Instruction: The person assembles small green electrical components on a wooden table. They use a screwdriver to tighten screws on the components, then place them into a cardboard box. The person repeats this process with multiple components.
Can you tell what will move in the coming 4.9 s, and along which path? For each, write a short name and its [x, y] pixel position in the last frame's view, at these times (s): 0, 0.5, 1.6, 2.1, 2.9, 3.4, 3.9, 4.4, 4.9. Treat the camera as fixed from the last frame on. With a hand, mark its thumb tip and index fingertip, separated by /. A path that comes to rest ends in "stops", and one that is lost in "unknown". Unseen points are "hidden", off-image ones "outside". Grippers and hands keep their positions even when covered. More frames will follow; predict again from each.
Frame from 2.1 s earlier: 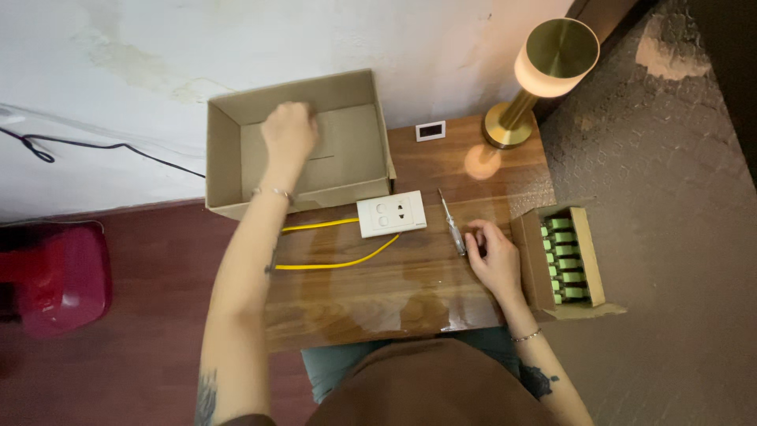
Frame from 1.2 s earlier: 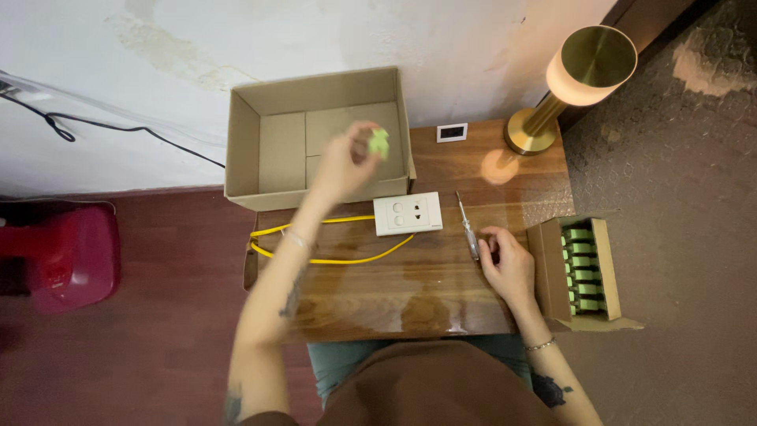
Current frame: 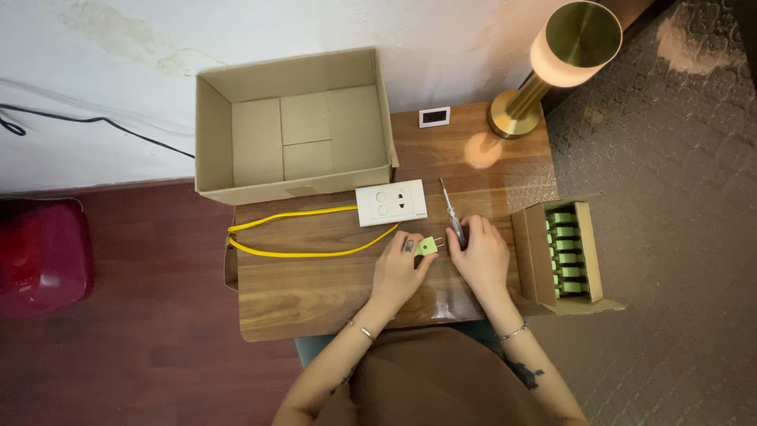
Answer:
clear-handled screwdriver: [452, 215] [475, 227] [440, 233] [439, 234] [434, 241] [433, 234] [433, 240] [429, 237] [434, 232]
right hand: [447, 232]/[461, 225] [467, 228]/[473, 224] [424, 232]/[435, 230] [423, 234]/[433, 231] [440, 245]/[419, 236] [435, 232]/[423, 231] [415, 249]/[421, 238] [412, 250]/[419, 222] [435, 232]/[422, 223]

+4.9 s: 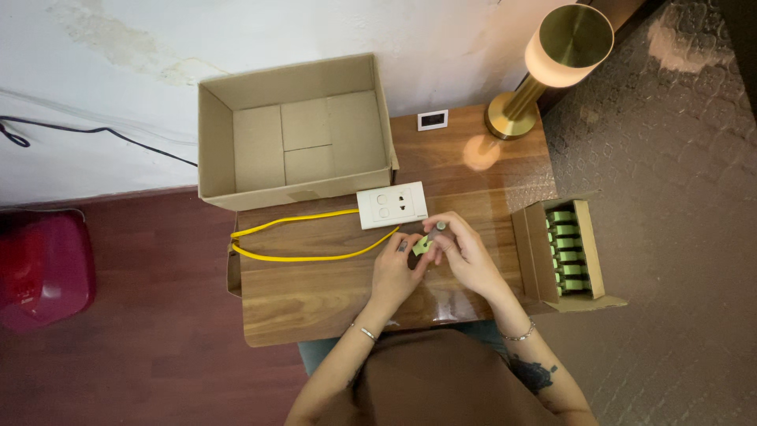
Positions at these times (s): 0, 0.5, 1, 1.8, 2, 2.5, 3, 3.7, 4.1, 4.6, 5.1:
green plug body: [421, 246] [420, 248] [420, 249] [418, 251] [419, 248] [422, 247] [425, 247] [424, 247] [423, 243] [423, 260] [423, 262]
clear-handled screwdriver: [435, 232] [434, 239] [433, 238] [435, 240] [432, 241] [439, 236] [470, 206] stops
brass plug pin: hidden hidden hidden hidden hidden hidden [437, 235] [438, 235] [435, 231] [439, 254] [439, 255]
brass plug pin: hidden hidden hidden hidden hidden hidden [440, 241] [440, 241] [438, 238] [439, 261] [439, 262]
left hand: [426, 256]/[418, 240] [425, 256]/[418, 240] [424, 255]/[418, 239] [426, 254]/[418, 239] [425, 255]/[419, 239] [429, 254]/[418, 240] [428, 253]/[418, 239] [428, 254]/[418, 240] [426, 250]/[416, 235] [421, 271]/[418, 251] [416, 273]/[416, 253]
right hand: [436, 232]/[423, 223] [422, 243]/[423, 236] [417, 251]/[418, 222] [419, 248]/[422, 231] [423, 246]/[421, 237] [431, 241]/[426, 229] [468, 215]/[477, 215] [463, 225]/[465, 219] [445, 245]/[440, 239] [429, 267]/[429, 249] [431, 271]/[427, 252]

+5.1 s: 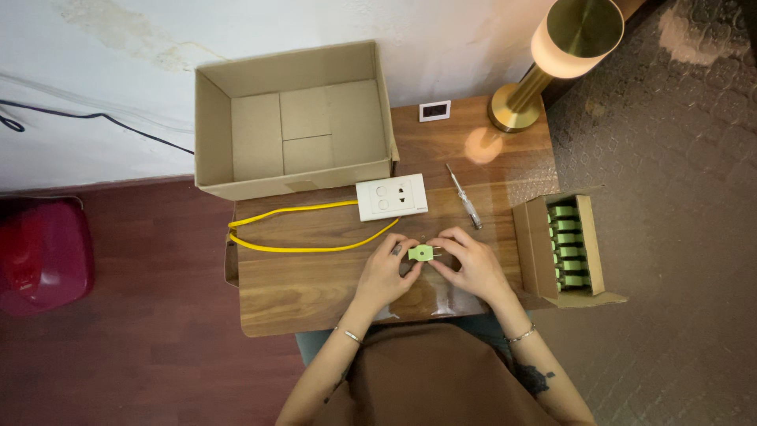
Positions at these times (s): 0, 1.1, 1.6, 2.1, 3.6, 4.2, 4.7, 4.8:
green plug cover: [421, 252] [431, 231] [433, 222] stops
brass plug pin: [438, 254] [437, 255] [437, 255] [437, 255] [437, 254] [441, 238] stops
left hand: [415, 266]/[415, 245] [415, 263]/[414, 244] [415, 262]/[414, 243] [414, 257]/[412, 242] [417, 262]/[414, 246] [416, 262]/[414, 246] [401, 246]/[402, 238] [388, 238]/[393, 229]
right hand: [430, 264]/[426, 244] [442, 237]/[436, 235] [444, 233]/[439, 230] [442, 247]/[438, 244] [435, 258]/[435, 253] [444, 244]/[443, 241] [431, 250]/[431, 242] [429, 255]/[429, 243]

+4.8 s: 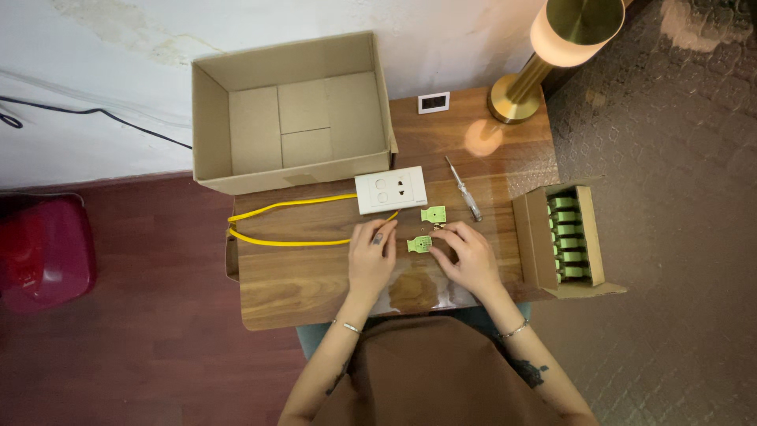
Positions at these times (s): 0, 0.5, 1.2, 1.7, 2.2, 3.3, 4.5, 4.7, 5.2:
brass plug pin: [435, 230] [435, 230] [435, 230] [435, 230] hidden [431, 245] stops
left hand: [388, 230]/[392, 221] [388, 236]/[393, 234] [397, 246]/[403, 245] [399, 253]/[402, 250] [399, 246]/[403, 246] stops
right hand: [429, 247]/[428, 234] [425, 252]/[425, 234] [424, 251]/[425, 234] [424, 252]/[426, 235] [427, 245]/[430, 232] [440, 245]/[432, 247] [441, 234]/[438, 233] stops

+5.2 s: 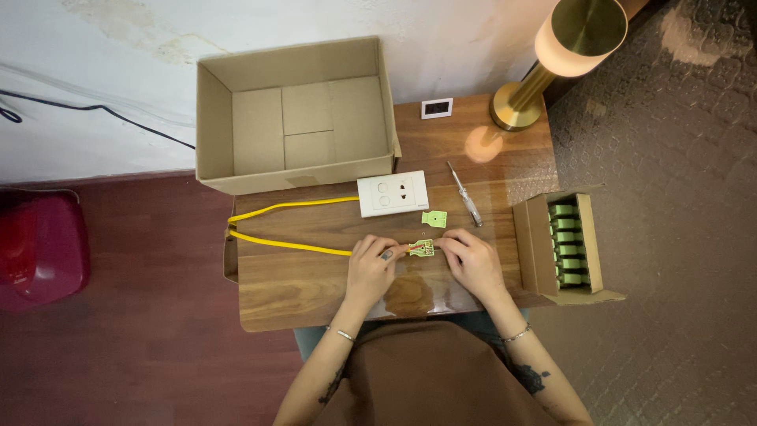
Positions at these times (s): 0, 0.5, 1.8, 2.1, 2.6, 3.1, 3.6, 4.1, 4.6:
green plug cover: [434, 219] [434, 219] [438, 221] [439, 222] [424, 248] stops
right hand: [440, 244]/[434, 245] [437, 244]/[433, 244] [439, 229]/[438, 212] [435, 233]/[438, 213] [424, 257]/[419, 238] stops

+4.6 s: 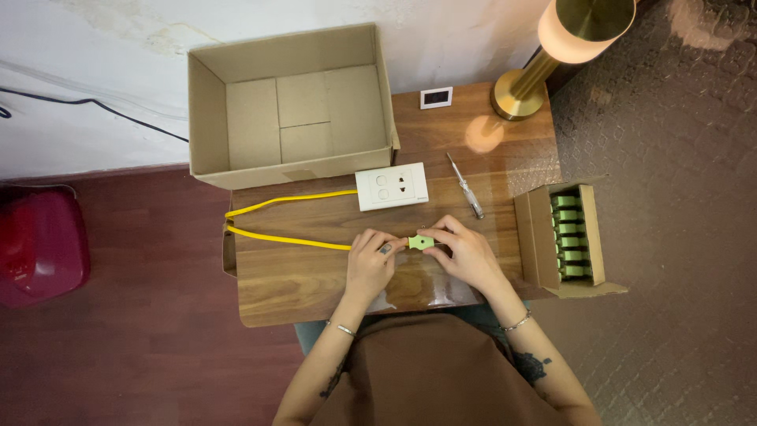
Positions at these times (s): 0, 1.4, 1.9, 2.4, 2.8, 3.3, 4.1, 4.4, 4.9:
left hand: [398, 243]/[403, 242] [414, 245]/[417, 243] [415, 251]/[417, 250] [416, 228]/[419, 225] [415, 227]/[413, 224] [414, 250]/[415, 242] [415, 254]/[418, 243] [411, 255]/[414, 247] [408, 253]/[415, 248]

